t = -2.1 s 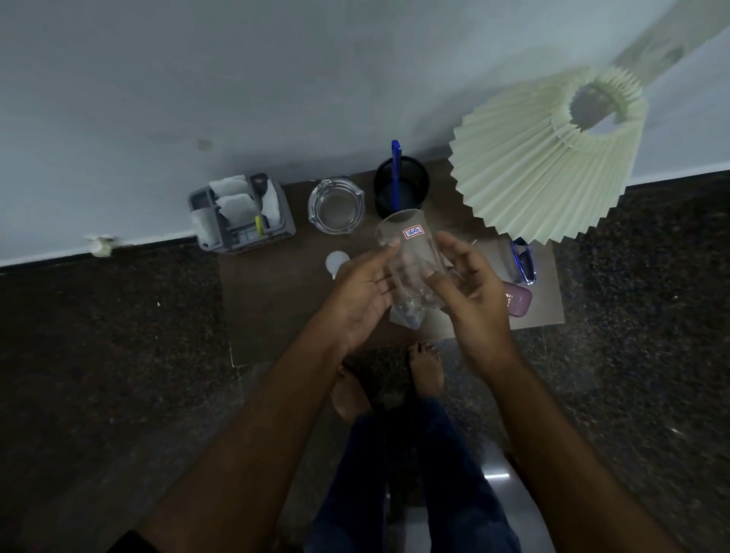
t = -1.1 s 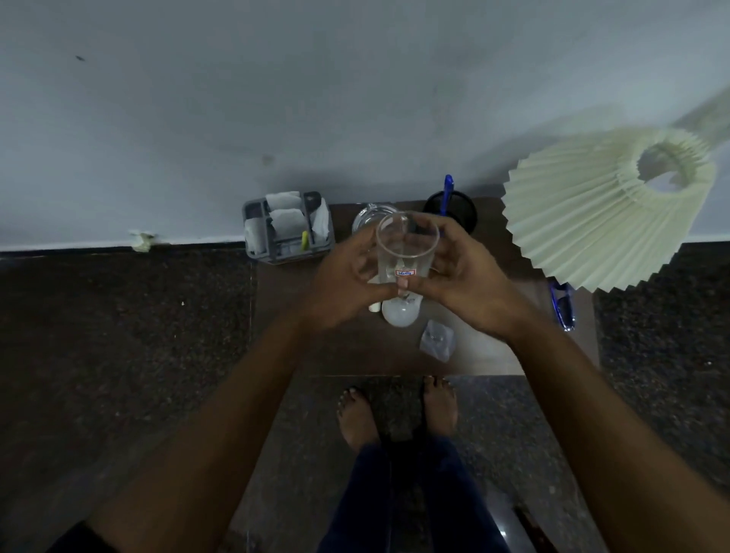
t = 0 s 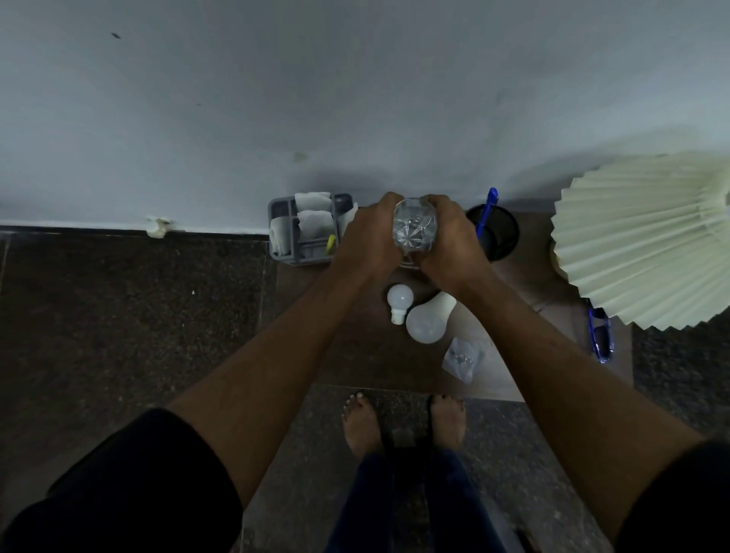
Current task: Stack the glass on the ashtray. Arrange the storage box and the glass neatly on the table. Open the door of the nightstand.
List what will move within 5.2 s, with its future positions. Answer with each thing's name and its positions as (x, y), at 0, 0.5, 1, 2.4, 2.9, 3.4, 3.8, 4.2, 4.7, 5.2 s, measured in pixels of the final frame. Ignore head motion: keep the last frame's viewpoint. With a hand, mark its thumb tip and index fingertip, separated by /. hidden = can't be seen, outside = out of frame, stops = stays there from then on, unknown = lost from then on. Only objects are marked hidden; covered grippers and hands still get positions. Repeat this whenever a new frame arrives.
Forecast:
gray storage box with tissues: (310, 229) (310, 229) (310, 229) (325, 236) stops
left hand: (410, 232)/(405, 209) (387, 240)/(383, 202) (269, 276)/(248, 252) (304, 280)/(291, 246) (299, 294)/(267, 263) (360, 354)/(354, 329) (403, 394)/(404, 381) (419, 414)/(428, 416) (411, 399)/(409, 393) (411, 386)/(414, 394)
right hand: (404, 248)/(418, 208) (398, 249)/(429, 188) (349, 268)/(372, 229) (323, 284)/(354, 240) (335, 295)/(369, 251) (384, 331)/(399, 303) (427, 357)/(427, 347) (487, 413)/(477, 417) (468, 416)/(468, 411) (460, 401)/(449, 405)

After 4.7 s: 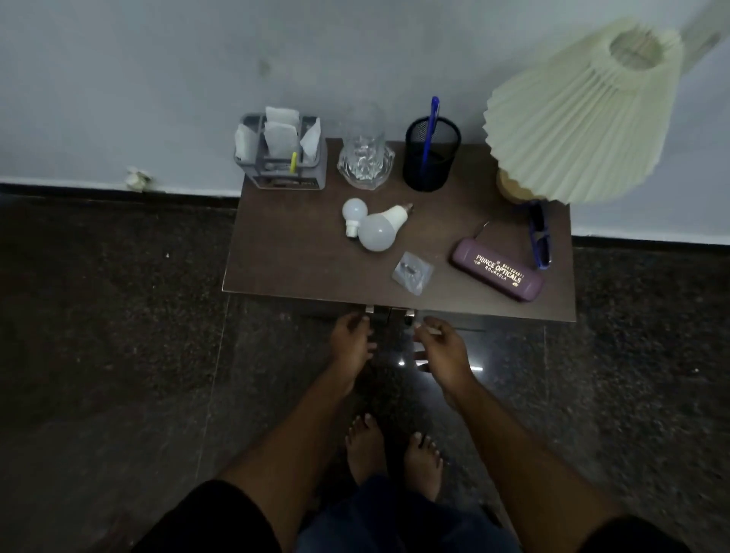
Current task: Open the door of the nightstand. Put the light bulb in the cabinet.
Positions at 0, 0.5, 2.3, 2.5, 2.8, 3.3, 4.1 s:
dark wooden cabinet door: (308, 308) (314, 317) hidden (244, 454) (244, 472) (217, 475) (217, 475)
dark wooden cabinet door: (479, 323) (474, 333) hidden (542, 378) (540, 415) (548, 395) (548, 395)
right hand: (417, 325)/(418, 323) (412, 319)/(402, 328) unknown

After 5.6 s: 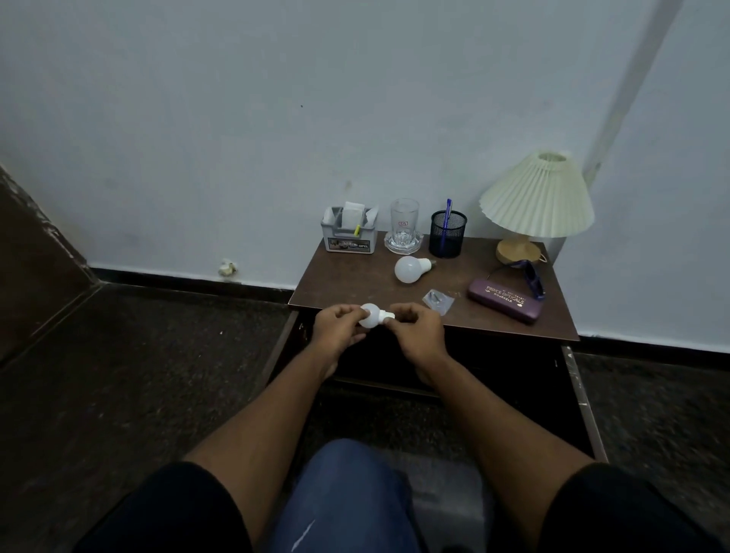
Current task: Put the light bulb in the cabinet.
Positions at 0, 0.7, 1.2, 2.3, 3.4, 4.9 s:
small white light bulb: (374, 316) (369, 356) (353, 338) hidden hidden hidden
left hand: (366, 313)/(365, 313) (363, 359)/(358, 352) (349, 347)/(348, 339) (340, 328)/(333, 326) (374, 338)/(380, 334) (398, 284)/(385, 272)
right hand: (384, 320)/(389, 311) (382, 360)/(385, 357) (358, 341)/(359, 340) (354, 321)/(359, 315) (389, 336)/(381, 331) (432, 271)/(430, 268)

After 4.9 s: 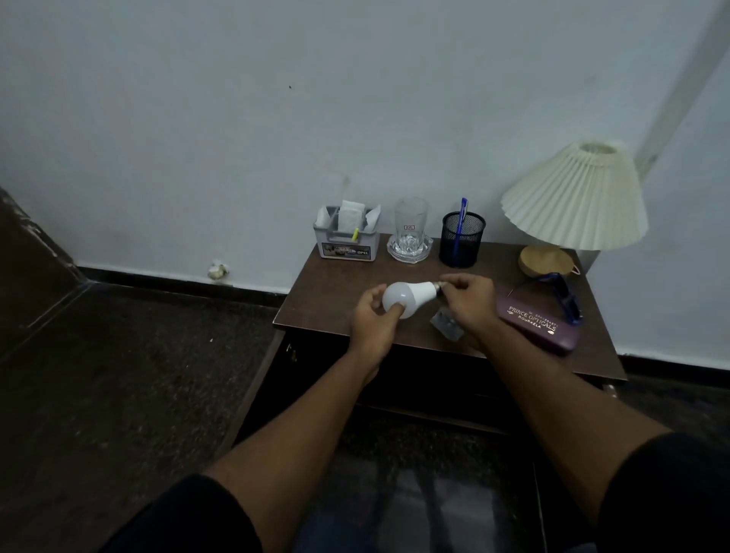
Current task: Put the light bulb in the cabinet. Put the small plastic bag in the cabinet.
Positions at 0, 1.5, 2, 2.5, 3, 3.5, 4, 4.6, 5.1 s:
large white light bulb: (408, 298) (379, 353) hidden hidden hidden hidden hidden hidden hidden
small clear plastic bag: (446, 325) (446, 325) (446, 325) (446, 325) (446, 325) (446, 325) (446, 325) (448, 326) (439, 357)
left hand: (401, 304)/(386, 288) (367, 359)/(357, 358) unknown
right hand: (443, 286)/(440, 283) (411, 347)/(419, 347) unknown

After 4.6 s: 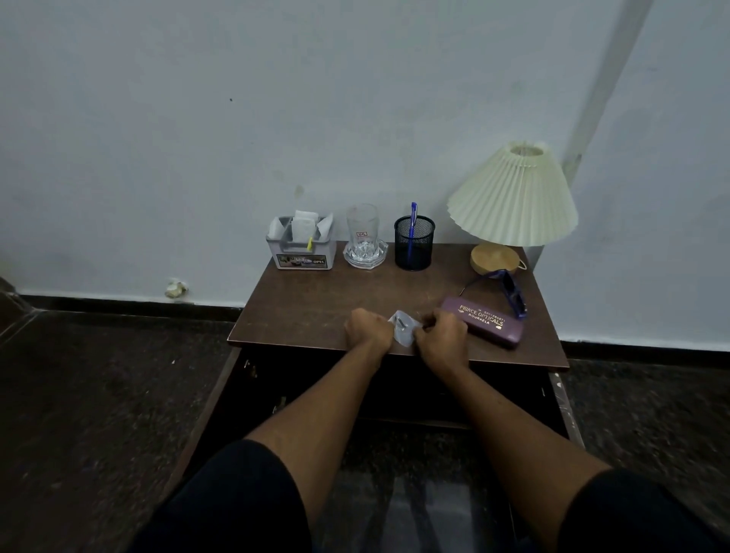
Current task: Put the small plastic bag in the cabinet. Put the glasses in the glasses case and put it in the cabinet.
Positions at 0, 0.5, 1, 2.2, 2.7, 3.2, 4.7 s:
small clear plastic bag: (404, 328) (394, 360) (387, 401) hidden hidden hidden hidden
blue sunglasses: (512, 293) (512, 293) (512, 293) (512, 293) (512, 293) (512, 293) (447, 306)
left hand: (388, 325)/(389, 331) (377, 362)/(381, 361) (367, 399)/(373, 400) (384, 371)/(379, 368) (400, 382)/(403, 384) (455, 345)/(461, 346) (417, 293)/(419, 275)
right hand: (418, 330)/(421, 322) (404, 356)/(410, 355) (403, 404)/(402, 407) (407, 371)/(414, 371) (407, 391)/(406, 393) (470, 345)/(468, 352) (472, 309)/(469, 304)

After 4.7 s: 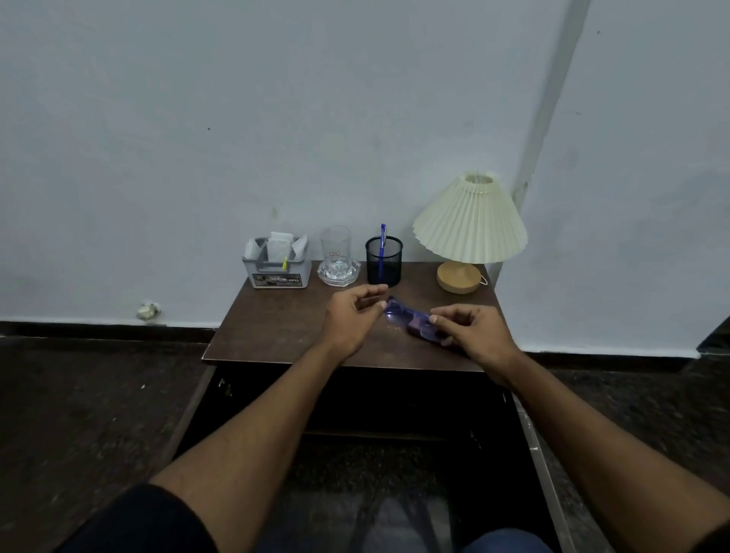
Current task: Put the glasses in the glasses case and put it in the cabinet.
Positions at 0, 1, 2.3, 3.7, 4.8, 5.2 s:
blue sunglasses: (413, 319) (402, 313) (353, 319) (332, 338) (332, 338) hidden
purple glasses case: (439, 332) (439, 332) (439, 332) (435, 326) (385, 325) (373, 321)
left hand: (384, 307)/(386, 291) (378, 316)/(378, 293) (326, 325)/(329, 321) (424, 340)/(413, 306) (384, 328)/(377, 311) (376, 322)/(367, 308)
right hand: (433, 320)/(431, 316) (424, 308)/(420, 307) (383, 312)/(381, 307) (430, 341)/(437, 320) (397, 332)/(395, 314) (400, 330)/(388, 302)

